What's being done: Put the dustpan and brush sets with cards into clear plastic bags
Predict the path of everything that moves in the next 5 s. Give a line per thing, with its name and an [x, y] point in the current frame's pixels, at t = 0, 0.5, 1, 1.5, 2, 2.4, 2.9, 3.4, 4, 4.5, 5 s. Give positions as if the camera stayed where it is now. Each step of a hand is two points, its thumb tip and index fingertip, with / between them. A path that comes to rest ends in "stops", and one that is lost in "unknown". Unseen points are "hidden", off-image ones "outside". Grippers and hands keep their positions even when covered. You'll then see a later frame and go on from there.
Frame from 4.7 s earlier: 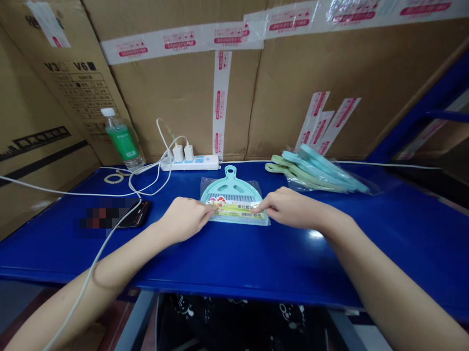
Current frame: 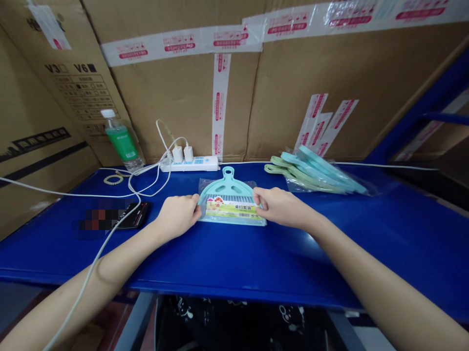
bagged blue dustpan and brush set: [229, 196] [229, 196] [229, 195] [230, 195] [230, 193] [226, 193] [221, 193] [216, 191] [208, 190] [203, 188] [196, 186]
yellow printed product card: [232, 208] [232, 208] [234, 205] [239, 204] [239, 202] [235, 201] [232, 200] [227, 196] [221, 193] [217, 190] [209, 188]
left hand: [196, 205]/[191, 210] [194, 204]/[191, 210] [196, 208]/[195, 213] [204, 217]/[206, 221] [218, 225]/[206, 214] [217, 228]/[200, 217] [215, 230]/[216, 211] [202, 213]/[207, 213] [206, 213]/[205, 214] [206, 213]/[205, 213] [199, 206]/[202, 203]
right hand: [260, 208]/[257, 208] [256, 202]/[258, 204] [250, 199]/[249, 188] [253, 188]/[245, 176] [264, 190]/[247, 178] [262, 192]/[243, 176] [259, 193]/[245, 178] [250, 197]/[238, 177] [244, 203]/[230, 180] [244, 203]/[229, 187] [257, 194]/[251, 198]

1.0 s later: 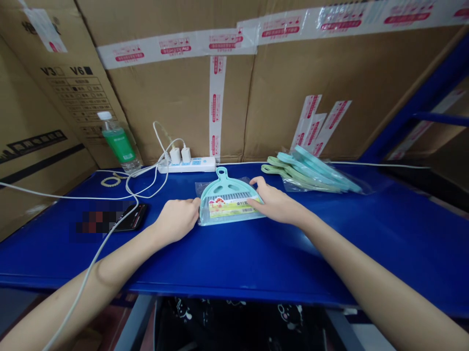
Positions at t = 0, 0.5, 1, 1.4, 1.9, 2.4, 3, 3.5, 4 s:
bagged blue dustpan and brush set: [226, 196] [227, 195] [227, 194] [223, 194] [218, 194] [213, 192] [206, 191] [201, 189] [194, 187]
yellow printed product card: [232, 206] [236, 204] [236, 203] [233, 202] [229, 201] [225, 197] [219, 194] [215, 191] [207, 189]
left hand: [194, 209]/[193, 214] [202, 218]/[204, 221] [216, 226]/[204, 215] [215, 229]/[198, 218] [213, 230]/[214, 212] [200, 214]/[205, 214] [204, 214]/[203, 215] [203, 214]/[203, 214] [196, 207]/[200, 204]
right hand: [247, 199]/[246, 188] [251, 189]/[243, 176] [261, 190]/[245, 178] [259, 192]/[240, 176] [256, 193]/[242, 179] [247, 198]/[235, 178] [241, 203]/[227, 180] [241, 203]/[227, 188] [254, 194]/[248, 199]

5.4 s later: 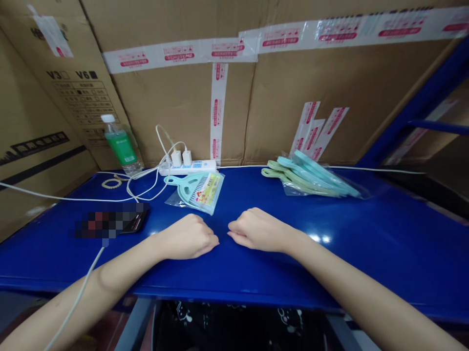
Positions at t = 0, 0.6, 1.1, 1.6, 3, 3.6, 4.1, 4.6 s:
bagged green dustpan sets: [297, 180] [297, 180] [297, 180] [297, 180] hidden [260, 190] [254, 194] [254, 194]
pair of bagged blue dustpan sets: [317, 175] [317, 175] [317, 175] [317, 175] hidden [311, 188] [306, 190] [302, 187]
left hand: [216, 242]/[204, 248] [222, 236]/[206, 238] [219, 234]/[207, 239] [219, 232]/[205, 238] [217, 234]/[204, 241] stops
right hand: [232, 234]/[241, 240] [226, 228]/[238, 235] [243, 222]/[231, 226] [249, 200]/[249, 202] unknown

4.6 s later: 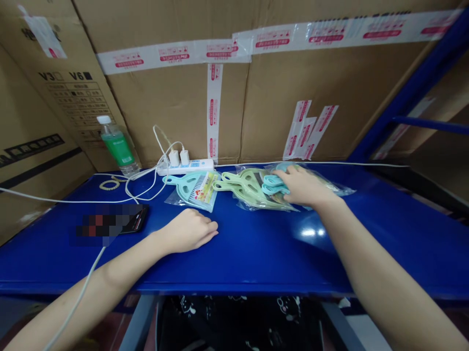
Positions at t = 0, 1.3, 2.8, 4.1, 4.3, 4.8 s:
pair of bagged blue dustpan sets: [296, 182] [262, 183] [267, 183] stops
left hand: [216, 232]/[204, 237] [214, 233]/[204, 237] [223, 235]/[205, 238] [211, 222]/[201, 232] [205, 222]/[201, 232] [214, 222]/[205, 229]
right hand: [287, 191]/[272, 174] [236, 177]/[237, 166] [236, 193]/[236, 195] [227, 235]/[233, 240] [229, 233]/[232, 238] [221, 239]/[231, 237]

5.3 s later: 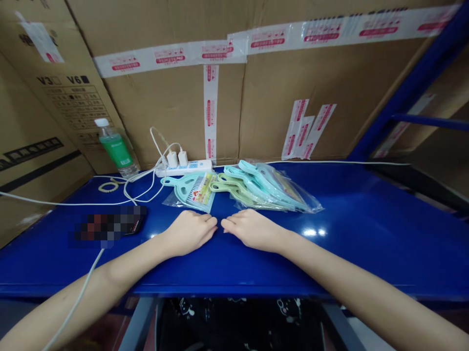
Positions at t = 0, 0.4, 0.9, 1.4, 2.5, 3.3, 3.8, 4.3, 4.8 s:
bagged blue dustpan and brush set: [191, 189] [191, 189] [191, 189] [191, 189] [191, 189] [191, 189] [191, 190] [197, 202] [199, 210]
yellow printed product card: [203, 190] [203, 190] [203, 190] [203, 190] [203, 190] [204, 189] [204, 190] [213, 198] [217, 211]
bagged green dustpan sets: [247, 193] [247, 193] [247, 193] [247, 193] [242, 189] [262, 184] [267, 181] stops
pair of bagged blue dustpan sets: [265, 185] [265, 185] [265, 185] [265, 185] [273, 186] [289, 181] stops
left hand: [214, 228]/[207, 232] [207, 228]/[203, 237] [212, 226]/[204, 234] [214, 226]/[207, 232] [218, 228]/[208, 235] [185, 204]/[192, 200] [190, 209]/[198, 206] [214, 227]/[216, 226] [219, 239]/[220, 240]
right hand: [221, 231]/[227, 233] [222, 235]/[230, 237] [220, 236]/[231, 236] [228, 230]/[226, 233] [232, 197]/[220, 187] [249, 182]/[237, 175] [251, 180]/[244, 172] [216, 221]/[211, 217] [234, 223]/[231, 226]

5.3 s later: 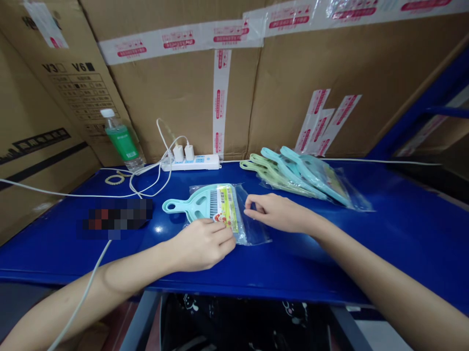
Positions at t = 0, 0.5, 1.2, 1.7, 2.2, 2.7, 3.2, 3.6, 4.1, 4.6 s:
bagged blue dustpan and brush set: [207, 208] [210, 214] stops
yellow printed product card: [227, 210] [231, 218] [231, 217] [231, 217] [235, 218] [235, 218] [242, 216] [231, 175] [204, 177] [202, 176]
left hand: [229, 243]/[228, 244] [235, 258]/[232, 258] [236, 257]/[233, 258] [237, 258]/[232, 258] [236, 258]/[233, 257] [236, 257]/[232, 257] [235, 258]/[231, 259] [236, 261]/[229, 263] stops
right hand: [248, 212]/[249, 215] [245, 218]/[249, 217] [244, 215]/[243, 218] [241, 214]/[240, 221] [252, 218]/[232, 220] [237, 218]/[226, 203] [241, 217]/[229, 199] [235, 177]/[217, 162] [210, 177]/[199, 173] [203, 183]/[204, 188]

